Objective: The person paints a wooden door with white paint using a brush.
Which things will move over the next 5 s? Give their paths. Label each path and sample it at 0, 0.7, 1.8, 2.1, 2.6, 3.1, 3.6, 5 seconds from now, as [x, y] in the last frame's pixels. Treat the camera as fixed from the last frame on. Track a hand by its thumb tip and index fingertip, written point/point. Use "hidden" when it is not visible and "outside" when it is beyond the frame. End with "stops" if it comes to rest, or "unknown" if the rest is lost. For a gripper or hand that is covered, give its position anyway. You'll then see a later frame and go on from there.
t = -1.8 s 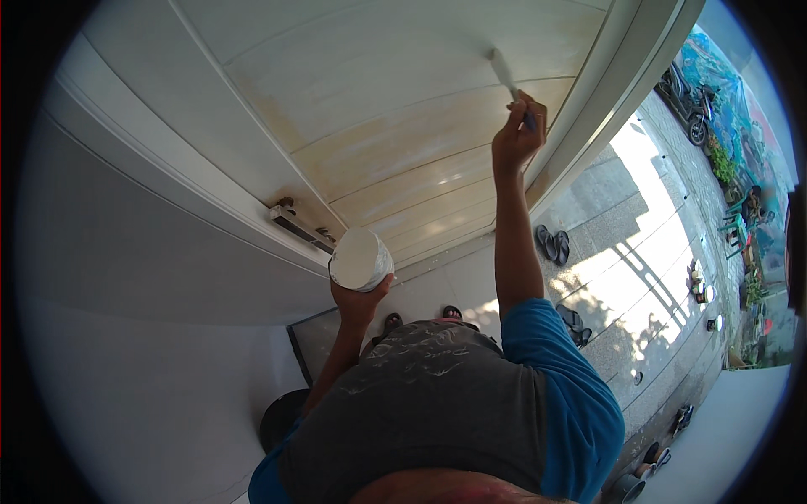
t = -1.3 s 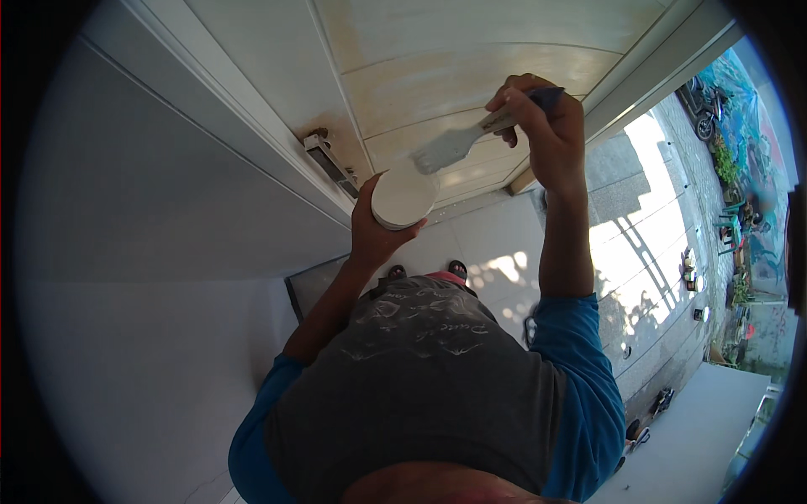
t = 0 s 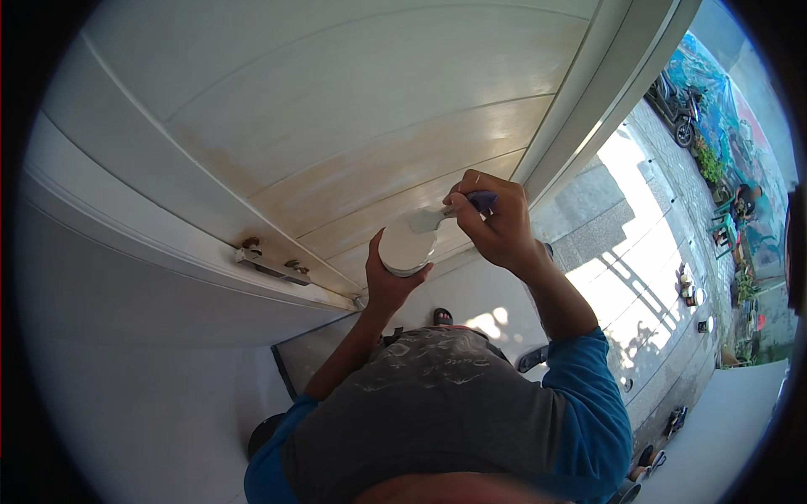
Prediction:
paintbrush with blue handle: [449, 212] [521, 135] [519, 57] [521, 51] [463, 68] [529, 61] [582, 53] [526, 40]
white paint tub: [406, 246] [447, 201] [419, 226] [405, 226] [388, 226] [391, 229] [400, 229] hidden
left hand: [430, 268]/[392, 228] [473, 220]/[436, 189] [447, 245]/[409, 220] [432, 245]/[394, 220] [415, 245]/[377, 217] [417, 250]/[380, 223] [425, 250]/[388, 223] unknown
right hand: [456, 201]/[455, 203] [549, 125]/[534, 128] [514, 68]/[520, 59] [535, 58]/[534, 57] [481, 77]/[479, 76] [527, 71]/[531, 64] [584, 60]/[585, 56] [555, 45]/[543, 43]

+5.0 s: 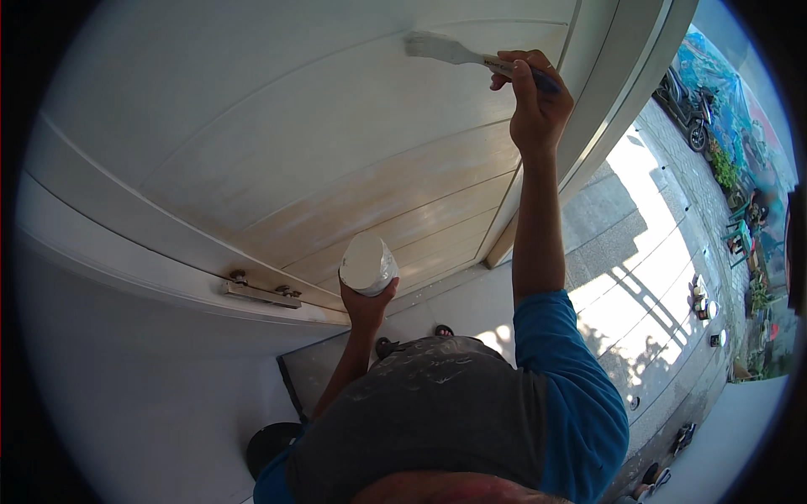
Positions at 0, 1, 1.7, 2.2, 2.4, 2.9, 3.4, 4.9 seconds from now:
paintbrush with blue handle: [482, 60] [499, 64] [335, 136] [430, 86] [359, 120] [426, 96] [574, 77] [467, 184]
white paint tub: hidden hidden [387, 262] [382, 269] [386, 266] [387, 268] [389, 272] [377, 298]
right hand: [516, 62]/[503, 61] [535, 67]/[524, 67] [345, 155]/[341, 143] [422, 102]/[427, 93] [364, 137]/[366, 126] [421, 115]/[423, 103] [583, 87]/[582, 81] [477, 197]/[477, 190]

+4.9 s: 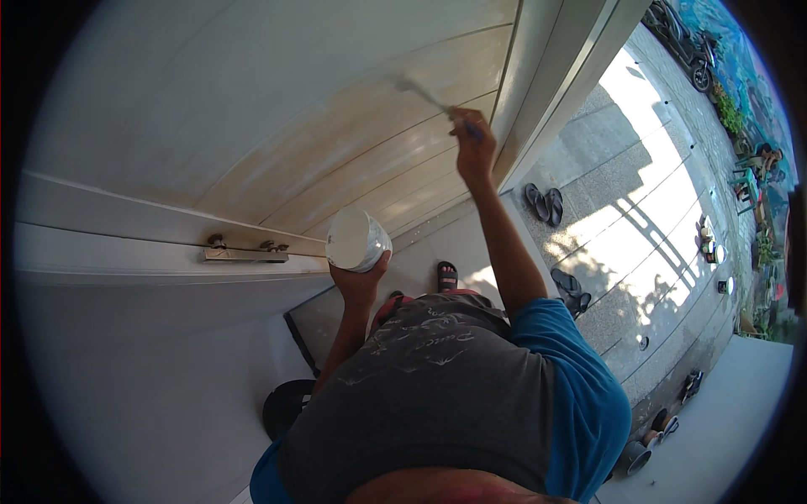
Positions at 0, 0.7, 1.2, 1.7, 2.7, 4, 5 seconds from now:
paintbrush with blue handle: [441, 107] [512, 107] [455, 95] [375, 131] [420, 133] [408, 194] [348, 239]
white paint tub: [357, 241] [313, 275] [306, 285] [312, 285] [297, 284] [286, 308] [294, 311]
left hand: [388, 255]/[349, 233] [340, 290]/[310, 265] [331, 303]/[301, 275] [337, 302]/[307, 275] [325, 296]/[292, 273] [311, 319]/[281, 300] [320, 321]/[289, 300]
right hand: [453, 120]/[453, 112] [515, 123]/[519, 113] [471, 100]/[465, 89] [390, 137]/[384, 126] [421, 148]/[422, 137] [400, 210]/[407, 206] [359, 247]/[362, 242]

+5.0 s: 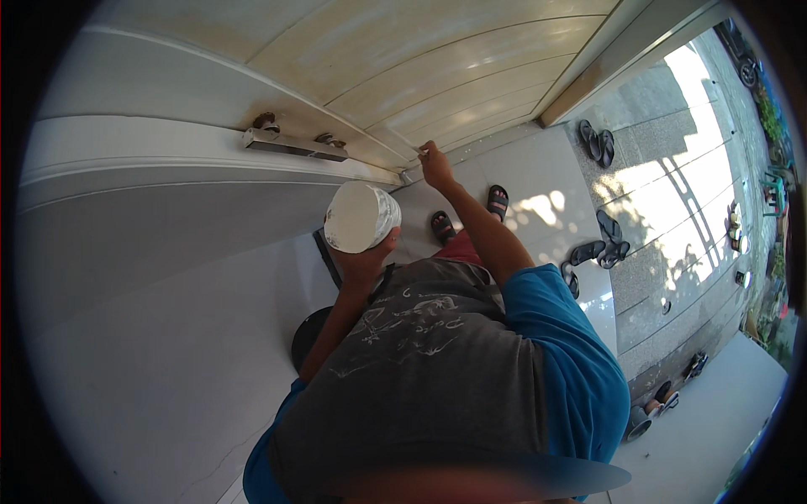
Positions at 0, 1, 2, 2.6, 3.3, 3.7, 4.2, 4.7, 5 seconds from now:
paintbrush with blue handle: [409, 144] [403, 139] [494, 116] [536, 102] [527, 61] [595, 62] [632, 50] [558, 40] [578, 10]
white paint tub: [361, 218] [360, 223] hidden [450, 146] [487, 117] [512, 103] [555, 98] [523, 83] [512, 73]
right hand: [421, 153]/[424, 148] [411, 152]/[416, 145] [500, 127]/[502, 123] [528, 113]/[533, 111] [539, 75]/[542, 69] [612, 59]/[606, 56] [630, 31]/[626, 29] [546, 29]/[559, 29] outside

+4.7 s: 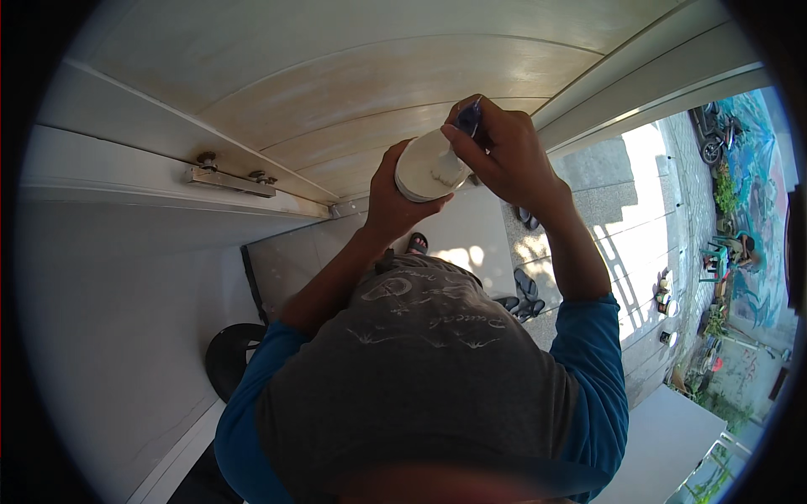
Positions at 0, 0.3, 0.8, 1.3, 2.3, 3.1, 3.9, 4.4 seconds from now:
paintbrush with blue handle: [456, 144] [475, 124] [497, 124] [560, 119] [588, 128] [572, 101] [646, 55] [652, 64]
white paint tub: [430, 168] [423, 156] [439, 149] [494, 131] [508, 130] [496, 113] [479, 116] [420, 143]
left hand: [450, 198]/[418, 143] [440, 192]/[411, 136] [453, 182]/[429, 129] [506, 161]/[482, 111] [526, 159]/[494, 112] [517, 143]/[483, 99] [503, 144]/[469, 105] [444, 171]/[410, 134]
right hand: [444, 135]/[464, 130] [480, 103]/[487, 96] [496, 117]/[505, 112] [564, 105]/[566, 107] [588, 123]/[588, 117] [598, 93]/[584, 94] [653, 71]/[649, 59] [657, 79]/[657, 69]

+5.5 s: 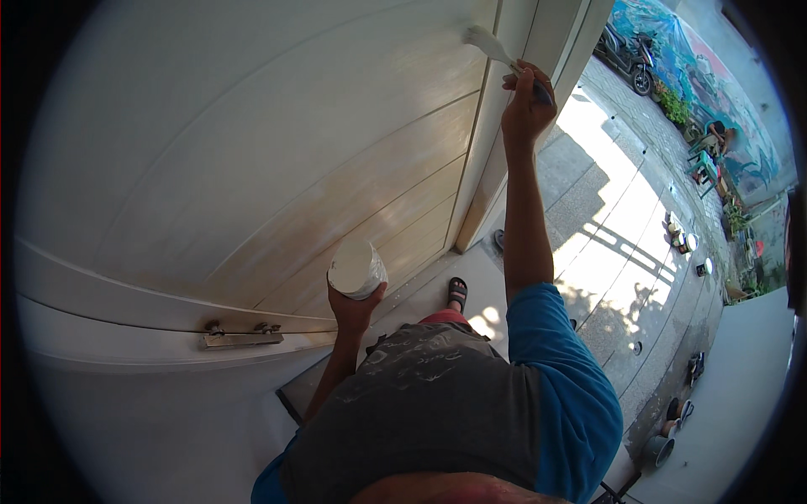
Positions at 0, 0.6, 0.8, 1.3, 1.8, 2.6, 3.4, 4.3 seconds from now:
paintbrush with blue handle: [511, 64] [516, 51] [441, 85] [499, 52] [515, 50] [400, 129] [445, 122] [437, 128]
right hand: [526, 72]/[518, 66] [528, 57]/[521, 52] [444, 91]/[444, 91] [502, 53]/[501, 52] [525, 56]/[518, 50] [409, 139]/[408, 134] [461, 130]/[454, 127] [441, 134]/[439, 132]

